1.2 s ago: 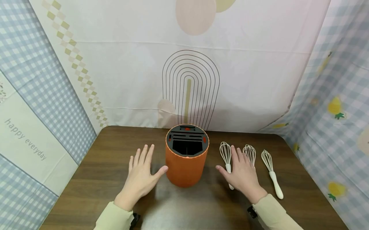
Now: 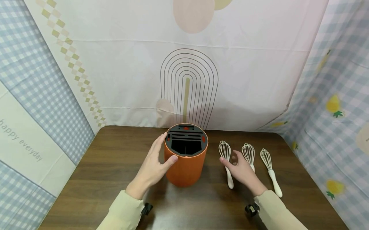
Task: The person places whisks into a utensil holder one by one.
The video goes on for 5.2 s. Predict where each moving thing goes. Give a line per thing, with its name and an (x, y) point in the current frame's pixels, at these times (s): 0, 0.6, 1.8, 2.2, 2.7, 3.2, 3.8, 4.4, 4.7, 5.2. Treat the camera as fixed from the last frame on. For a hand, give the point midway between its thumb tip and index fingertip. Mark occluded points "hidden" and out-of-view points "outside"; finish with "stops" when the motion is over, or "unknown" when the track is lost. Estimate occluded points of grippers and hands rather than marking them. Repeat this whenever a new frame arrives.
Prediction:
white whisk: (227, 164) (227, 164) (227, 164) (227, 165) (227, 165) (227, 164) (230, 160) (233, 141) (233, 133) (232, 124)
right hand: (230, 154) (230, 158) (229, 170) (228, 170) (228, 170) (228, 171) (230, 164) (232, 147) (232, 139) (231, 130)

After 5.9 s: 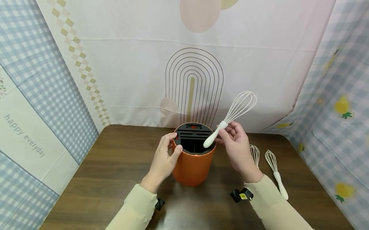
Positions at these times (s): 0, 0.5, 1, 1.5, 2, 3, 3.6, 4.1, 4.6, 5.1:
white whisk: (225, 123) (212, 128) (202, 135) (198, 139) (195, 143) (192, 147) stops
right hand: (223, 126) (212, 130) (203, 136) (199, 141) (198, 141) (212, 141) (234, 150) (253, 161) (259, 166) (257, 169)

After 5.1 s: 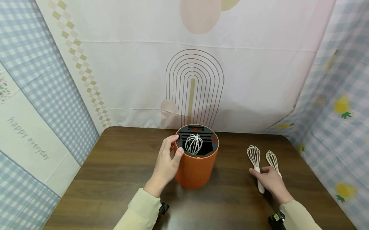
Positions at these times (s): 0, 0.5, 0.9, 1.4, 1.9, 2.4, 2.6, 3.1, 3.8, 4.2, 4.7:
white whisk: (257, 168) (257, 168) (257, 168) (257, 168) (254, 162) (246, 148) (244, 143) (243, 133) (232, 128) (220, 133) (211, 140)
right hand: (258, 170) (257, 173) (258, 173) (257, 172) (254, 165) (245, 153) (243, 148) (241, 138) (229, 133) (218, 136) (211, 141)

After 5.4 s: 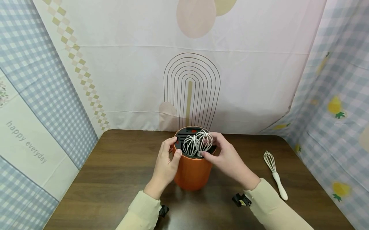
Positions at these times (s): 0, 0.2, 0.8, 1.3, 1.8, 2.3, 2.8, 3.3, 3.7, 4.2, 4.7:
right hand: (205, 144) (204, 144) (214, 143) (231, 148) (246, 155) (265, 161) (275, 167) (277, 172) (277, 174) (276, 177) (274, 175)

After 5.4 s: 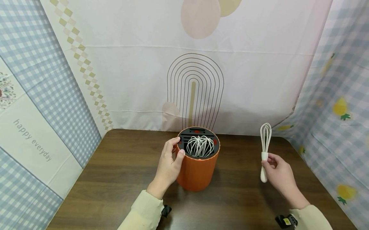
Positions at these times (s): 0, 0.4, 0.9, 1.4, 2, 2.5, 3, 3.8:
narrow white whisk: (265, 153) (259, 147) (251, 137) (245, 129) (230, 127) (219, 130) (218, 136) hidden
right hand: (265, 157) (257, 152) (248, 142) (241, 134) (228, 129) (217, 133) (216, 137) unknown

